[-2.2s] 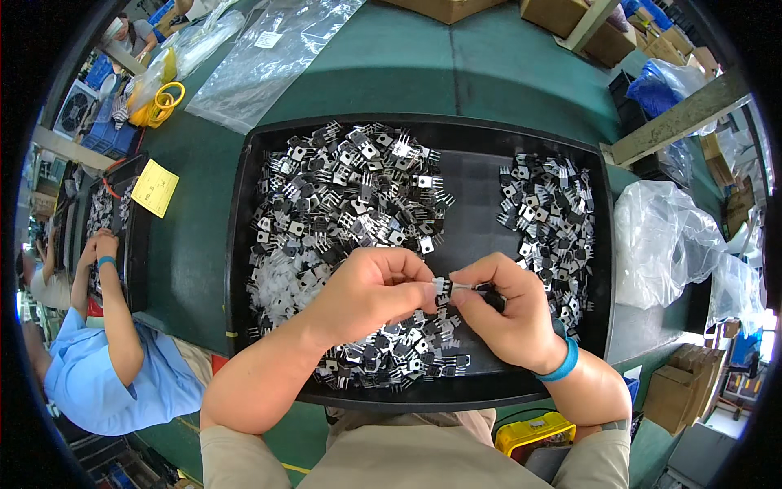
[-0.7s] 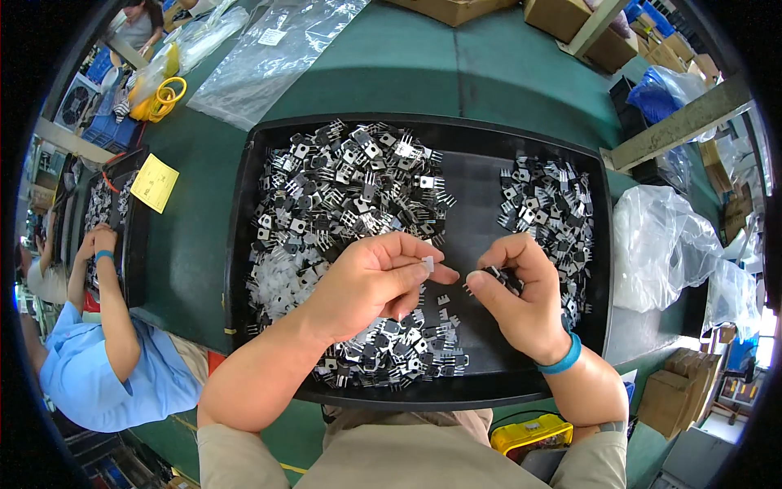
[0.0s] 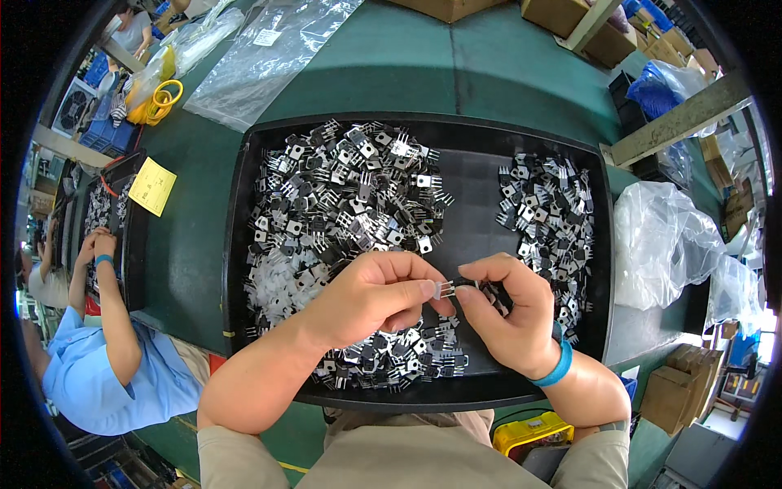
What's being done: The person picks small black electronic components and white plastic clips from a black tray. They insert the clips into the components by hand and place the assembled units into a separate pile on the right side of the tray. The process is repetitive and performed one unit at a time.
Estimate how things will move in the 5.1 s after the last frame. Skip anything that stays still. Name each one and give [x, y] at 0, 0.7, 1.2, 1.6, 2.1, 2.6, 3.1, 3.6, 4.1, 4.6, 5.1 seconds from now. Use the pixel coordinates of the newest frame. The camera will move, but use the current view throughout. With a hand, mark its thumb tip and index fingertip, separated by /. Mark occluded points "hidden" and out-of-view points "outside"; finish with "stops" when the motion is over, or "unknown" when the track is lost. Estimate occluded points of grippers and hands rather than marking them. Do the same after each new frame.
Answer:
handful of black components: [492, 295] [487, 293] [471, 307] [474, 310] [479, 314] [491, 306] [497, 307] [499, 304] [496, 302] [481, 306] [470, 322]
black three-pin component: hidden hidden hidden hidden [447, 314] [461, 295] [458, 291] [459, 290] [457, 287] [457, 299] hidden
white plastic clip: hidden hidden hidden hidden [426, 270] [437, 282] [436, 288] [438, 291] [443, 288] [442, 301] hidden
left hand: [432, 286]/[443, 289] [432, 299]/[436, 301] [399, 247]/[416, 273] [396, 284]/[406, 251] [420, 274]/[433, 255] [429, 276]/[438, 274] [428, 273]/[436, 283] [434, 283]/[435, 292] [435, 293]/[435, 297] [438, 310]/[437, 310] [412, 256]/[423, 247]
right hand: [465, 290]/[469, 273] [458, 287]/[457, 277] [447, 308]/[438, 299] [444, 341]/[438, 336] [455, 324]/[445, 303] [462, 307]/[460, 279] [460, 306]/[474, 288] [463, 302]/[474, 285] [460, 303]/[468, 288] [463, 287]/[457, 280] [431, 349]/[433, 337]

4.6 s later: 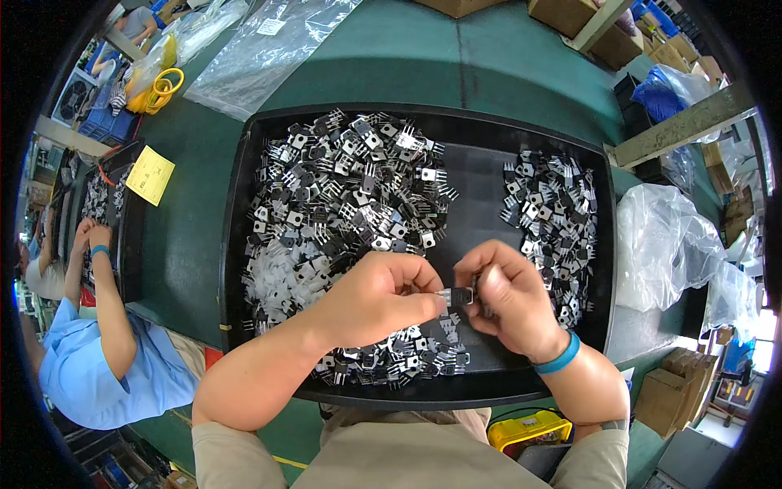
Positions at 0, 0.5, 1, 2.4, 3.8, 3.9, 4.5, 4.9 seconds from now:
handful of black components: [485, 303] [474, 319] [462, 334] [491, 306] hidden hidden [480, 331] [503, 301]
black three-pin component: hidden hidden [431, 339] [454, 293] hidden hidden hidden hidden
white plastic clip: hidden [420, 254] [422, 255] [442, 292] hidden hidden hidden hidden
black three-pin component: hidden hidden hidden hidden hidden hidden [449, 320] [461, 280]
white plastic clip: hidden hidden hidden hidden [416, 246] [420, 245] [428, 258] [440, 282]
left hand: [441, 306]/[440, 307] [416, 250]/[427, 241] [417, 256]/[436, 242] [432, 282]/[445, 259] [418, 252]/[434, 234] [419, 250]/[434, 233] [430, 265]/[439, 258] [444, 290]/[446, 286]
right hand: [467, 284]/[460, 276] [432, 345]/[434, 333] [434, 351]/[436, 328] [469, 300]/[465, 286] [431, 325]/[426, 313] [424, 327]/[421, 316] [455, 325]/[447, 310] [474, 288]/[480, 274]

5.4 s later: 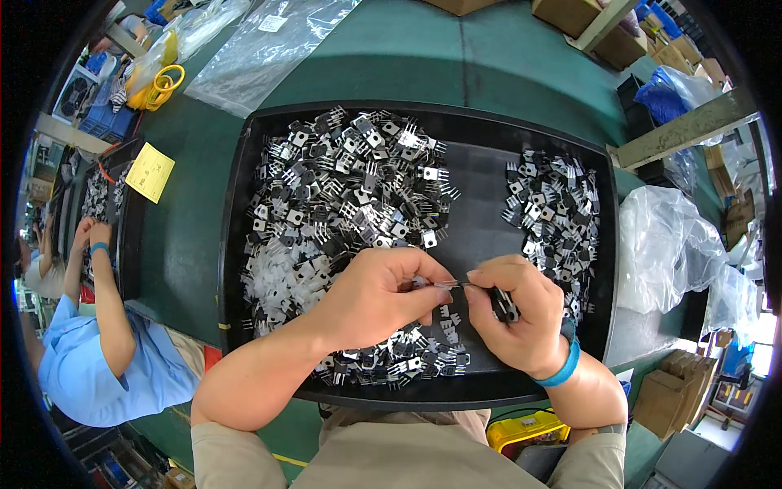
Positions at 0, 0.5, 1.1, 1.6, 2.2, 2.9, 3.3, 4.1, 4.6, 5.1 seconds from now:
handful of black components: [503, 304] [505, 295] [507, 269] hidden hidden [500, 300] [496, 301] [492, 296] [502, 273] [492, 298]
white plastic clip: hidden hidden hidden [409, 239] [425, 245] [442, 281] [444, 287] [443, 300] [447, 301] hidden
left hand: [442, 297]/[447, 290] [440, 291]/[442, 289] [439, 301]/[437, 302] [413, 247]/[432, 229] [424, 251]/[433, 236] [433, 283]/[452, 235] [435, 290]/[453, 234] [434, 301]/[437, 299] [443, 307]/[440, 306] [415, 254]/[428, 233]
right hand: [474, 292]/[479, 280] [473, 292]/[476, 279] [469, 274]/[469, 269] [439, 340]/[433, 332] [428, 367]/[421, 357] [479, 298]/[475, 284] [476, 301]/[472, 288] [464, 307]/[465, 295] [462, 293]/[468, 285] [424, 352]/[419, 342]

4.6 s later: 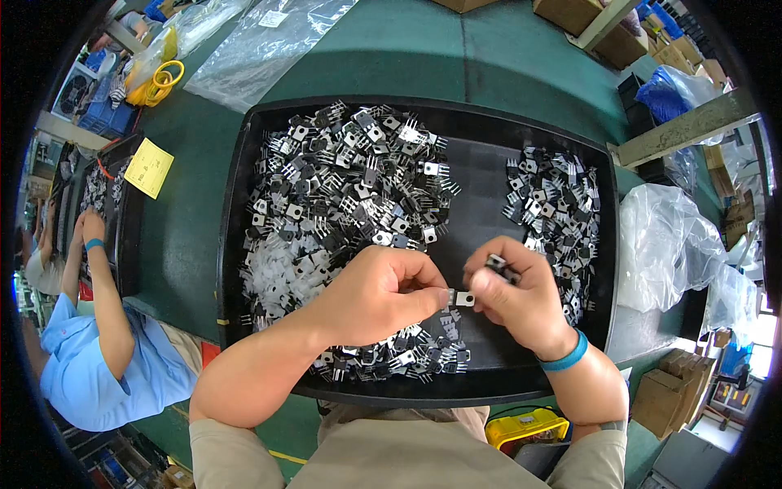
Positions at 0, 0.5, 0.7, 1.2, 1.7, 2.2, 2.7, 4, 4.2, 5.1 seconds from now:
handful of black components: [502, 269] [492, 294] [488, 304] [476, 330] [502, 299] [492, 302] [483, 310] [494, 271] [589, 223] hidden
black three-pin component: hidden hidden hidden [431, 326] [462, 283] [456, 283] [451, 288] [460, 265] [574, 213] hidden
white plastic clip: hidden hidden hidden [423, 257] [437, 280] [435, 285] [437, 290] [450, 267] hidden hidden
left hand: [443, 303]/[439, 302] [415, 249]/[428, 228] [420, 244]/[433, 225] [427, 264]/[444, 243] [434, 290]/[455, 232] [434, 294]/[454, 224] [432, 296]/[455, 228] [430, 261]/[433, 262] [424, 253]/[427, 251] [431, 264]/[436, 260]
right hand: [461, 289]/[468, 281] [424, 349]/[419, 338] [407, 356]/[409, 339] [453, 329]/[445, 316] [477, 293]/[479, 276] [472, 295]/[472, 278] [464, 302]/[461, 285] [482, 270]/[481, 256] [577, 229]/[578, 216] [471, 487]/[460, 478]

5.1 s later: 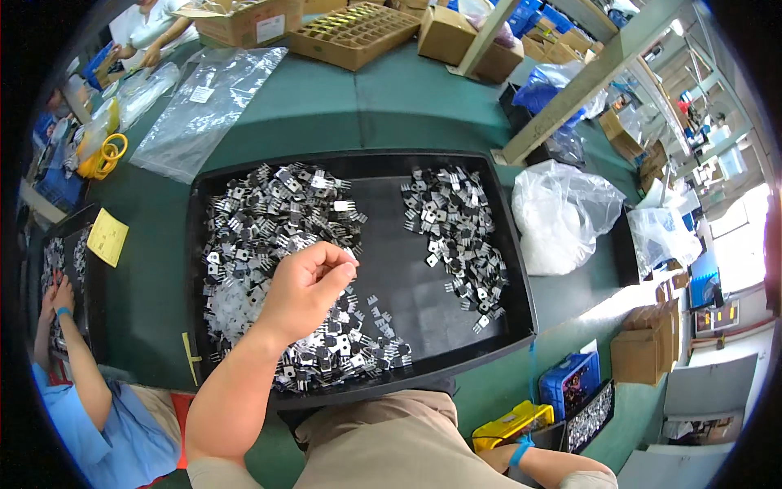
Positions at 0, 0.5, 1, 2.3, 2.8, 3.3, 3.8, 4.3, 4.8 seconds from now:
handful of white plastic clips: hidden hidden hidden [227, 307] [239, 309] [230, 300] [226, 319] [237, 329] [306, 316]
left hand: [349, 270]/[353, 268] [346, 266]/[346, 265] [333, 259]/[332, 249] [224, 302]/[217, 281] [245, 315]/[232, 292] [226, 301]/[223, 290] [218, 294]/[225, 299] [233, 298]/[236, 299] [304, 280]/[313, 287]
right hand: [475, 483]/[462, 480] [462, 468]/[453, 460] [455, 449]/[446, 441] [476, 451]/[467, 446] [488, 416]/[486, 410] [378, 341]/[368, 305] [386, 361]/[368, 341] [371, 348]/[345, 339] [355, 343]/[352, 323]

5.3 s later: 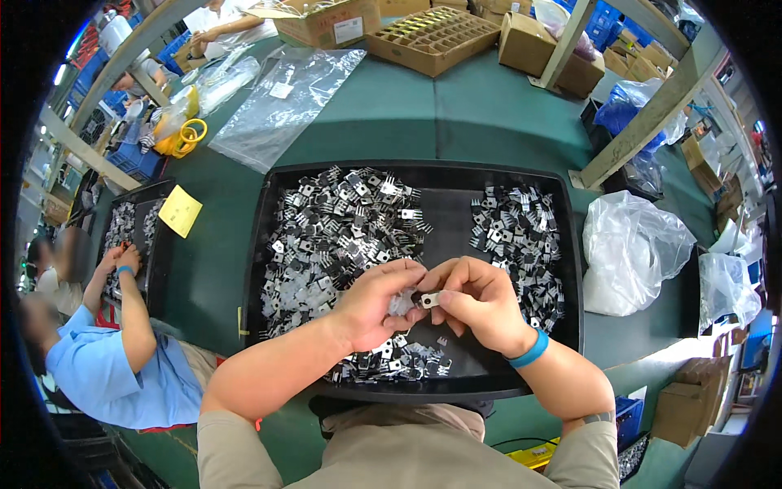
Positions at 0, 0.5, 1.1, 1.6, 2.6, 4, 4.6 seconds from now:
handful of white plastic clips: [401, 303] [402, 313] [392, 321] [403, 301] [402, 313] [392, 268] [400, 282]
black three-pin component: [425, 300] [436, 282] [451, 273] [447, 289] [446, 300] hidden hidden
left hand: [414, 267]/[425, 279] [415, 283]/[426, 290] [415, 291]/[432, 300] [411, 281]/[426, 281] [415, 289]/[422, 297] [405, 273]/[413, 266] [415, 295]/[420, 273]
right hand: [440, 297]/[442, 296] [452, 275]/[454, 282] [456, 269]/[456, 268] [450, 301]/[446, 282] [449, 314]/[450, 293] [421, 318]/[420, 305] [449, 288]/[448, 272]

